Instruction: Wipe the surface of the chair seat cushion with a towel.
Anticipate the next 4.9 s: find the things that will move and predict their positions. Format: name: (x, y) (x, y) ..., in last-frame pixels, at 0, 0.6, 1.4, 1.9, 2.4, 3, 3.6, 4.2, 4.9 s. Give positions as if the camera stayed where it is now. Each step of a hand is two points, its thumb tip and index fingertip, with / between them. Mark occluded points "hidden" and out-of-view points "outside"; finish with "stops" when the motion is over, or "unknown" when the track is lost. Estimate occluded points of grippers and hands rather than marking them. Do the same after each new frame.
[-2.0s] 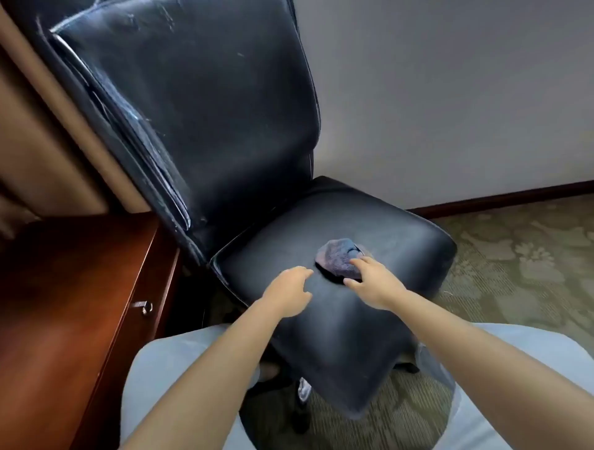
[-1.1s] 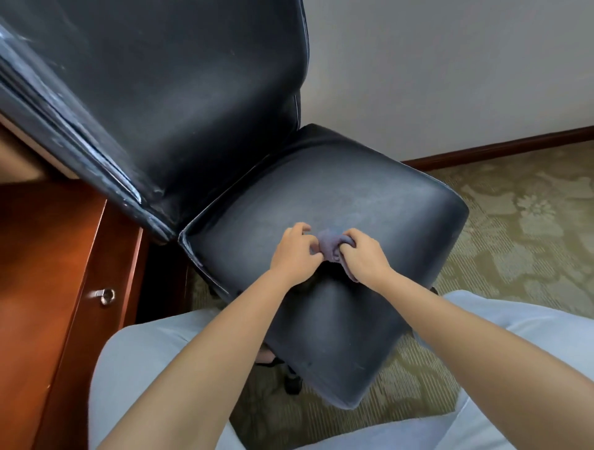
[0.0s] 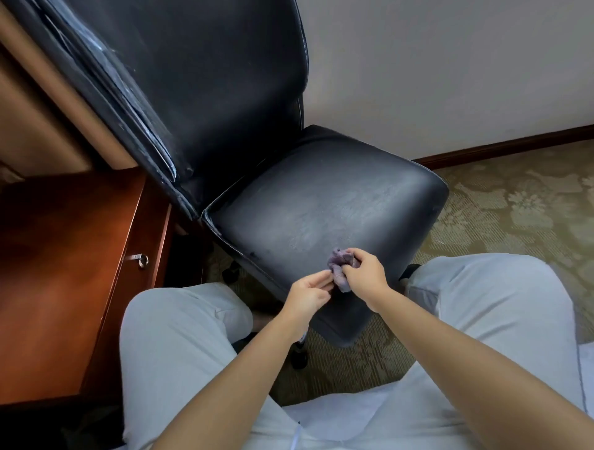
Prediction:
purple-gray towel: (341, 267) (339, 287) (321, 339) (339, 357) (328, 337) (317, 325) (319, 313) (334, 302) (321, 293)
black leather office chair: (292, 181) (292, 181) (292, 181) (292, 181) (292, 181) (292, 186) (289, 188) (282, 191) (278, 194)
left hand: (323, 298)/(329, 271) (288, 305)/(294, 286) (285, 317)/(290, 314) (286, 307)/(296, 308) (286, 307)/(290, 308) (263, 299)/(276, 303) (265, 291)/(279, 294) (264, 287)/(268, 289) (271, 287)/(274, 286)
right hand: (345, 266)/(338, 255) (337, 282)/(340, 271) (324, 339)/(321, 326) (354, 358)/(343, 344) (347, 361)/(336, 337) (335, 347)/(331, 331) (331, 326)/(334, 319) (346, 314)/(348, 310) (334, 305)/(333, 297)

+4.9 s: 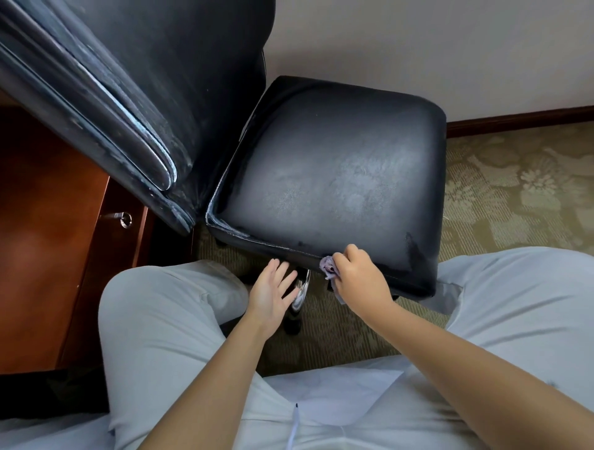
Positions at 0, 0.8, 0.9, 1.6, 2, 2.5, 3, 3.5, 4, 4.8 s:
purple-gray towel: (329, 271) (360, 275) (359, 277) (372, 287) (402, 280) (417, 294) (397, 279) (394, 264) (339, 281) (336, 261)
black leather office chair: (283, 153) (285, 158) (285, 156) (290, 154) (288, 156) (292, 156) (292, 156) (292, 156) (291, 156) (283, 168)
left hand: (274, 261)/(277, 259) (291, 261)/(288, 257) (292, 258)/(288, 257) (306, 259)/(303, 256) (325, 281)/(319, 254) (345, 297)/(356, 257) (338, 294)/(354, 256) (316, 312)/(328, 264) (310, 300)/(322, 265) (304, 298)/(311, 265)
right hand: (342, 284)/(344, 277) (367, 276)/(368, 273) (366, 275)/(367, 271) (385, 283)/(385, 279) (413, 279)/(422, 274) (417, 299)/(425, 302) (414, 284)/(410, 290) (407, 264)/(406, 259) (356, 302)/(355, 290) (340, 278)/(345, 266)

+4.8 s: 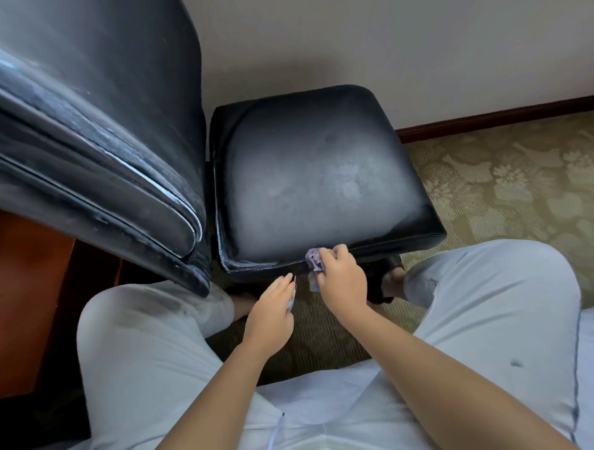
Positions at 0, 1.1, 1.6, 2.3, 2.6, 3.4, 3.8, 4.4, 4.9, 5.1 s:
purple-gray towel: (316, 263) (343, 253) (327, 263) (316, 268) (312, 268) (302, 268) (300, 271) (285, 273) (276, 277) (290, 276)
left hand: (287, 301)/(291, 268) (281, 333)/(290, 303) (278, 321)/(285, 304) (274, 319)/(280, 304) (274, 319)/(281, 318) (270, 303)/(274, 296) (274, 309)/(281, 301) (272, 314)/(286, 310) (289, 335)/(300, 307) (285, 330)/(288, 299)
right hand: (320, 279)/(325, 267) (355, 276)/(349, 256) (335, 288)/(328, 258) (333, 290)/(321, 260) (330, 291)/(316, 261) (320, 286)/(305, 259) (320, 291)/(302, 263) (302, 290)/(286, 264) (292, 298)/(278, 273) (303, 291)/(292, 272)

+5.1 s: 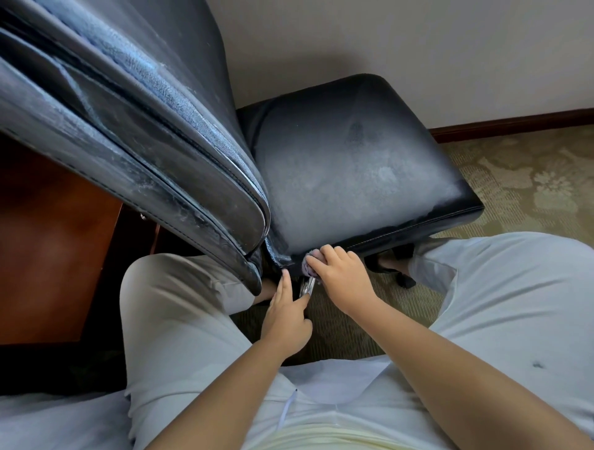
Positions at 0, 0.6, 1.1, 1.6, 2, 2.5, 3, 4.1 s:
purple-gray towel: (312, 263) (299, 273) (297, 270) (297, 261) (295, 262) (279, 261) (279, 263) (275, 269)
left hand: (303, 314)/(309, 285) (298, 305)/(304, 292) (301, 308)/(306, 300) (303, 307)/(310, 301) (294, 307)/(307, 311) (259, 291)/(232, 267) (248, 273)/(230, 258) (247, 270)/(234, 258)
right hand: (324, 278)/(314, 259) (314, 293)/(299, 268) (311, 301)/(300, 265) (309, 296)/(303, 263) (315, 296)/(301, 264) (297, 284)/(285, 260) (293, 287)/(286, 265) (295, 290)/(286, 270)

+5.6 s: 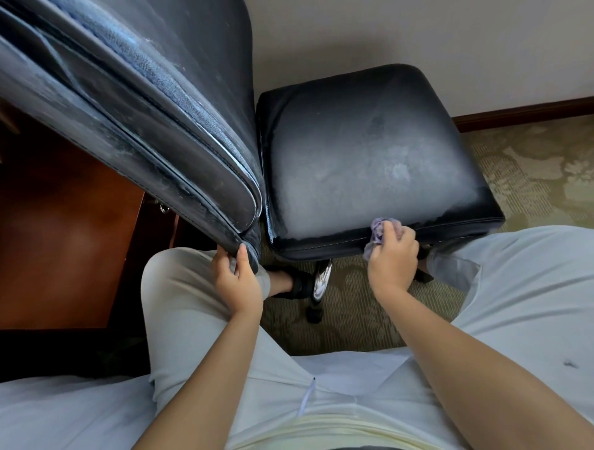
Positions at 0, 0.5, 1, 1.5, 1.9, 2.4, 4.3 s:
purple-gray towel: (380, 234) (387, 228) (302, 248) (252, 243) (270, 258) (266, 257) (265, 281)
left hand: (238, 246)/(221, 240) (239, 250)/(222, 244) (237, 251)/(231, 245) (225, 260)/(234, 244) (226, 259)/(231, 245) (237, 264)/(230, 242) (244, 255)/(236, 243)
right hand: (383, 247)/(384, 230) (387, 230)/(389, 219) (305, 259)/(301, 237) (258, 256)/(250, 233) (274, 269)/(263, 253) (265, 271)/(260, 257) (267, 274)/(260, 272)

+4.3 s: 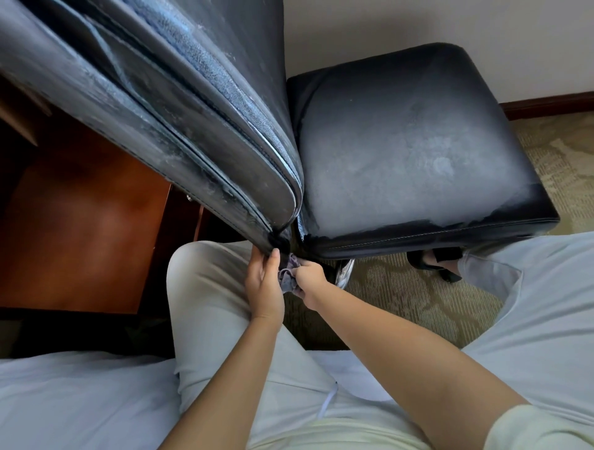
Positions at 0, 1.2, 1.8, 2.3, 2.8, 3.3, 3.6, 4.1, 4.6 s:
purple-gray towel: (290, 276) (295, 257) (286, 253) (304, 246) (294, 220) (300, 225) (300, 223) (300, 220) hidden
left hand: (272, 251)/(264, 237) (261, 247)/(244, 232) (253, 249)/(243, 237) (272, 244)/(248, 230) (268, 245)/(249, 235) (268, 244)/(246, 232) (268, 244)/(248, 234) (268, 243)/(247, 232) (268, 245)/(251, 235)
right hand: (292, 268)/(284, 265) (297, 260)/(291, 246) (287, 247)/(278, 235) (314, 261)/(307, 249) (308, 231)/(305, 225) (316, 244)/(310, 239) (310, 211)/(307, 205) (308, 235)/(308, 230) (303, 200)/(297, 198)

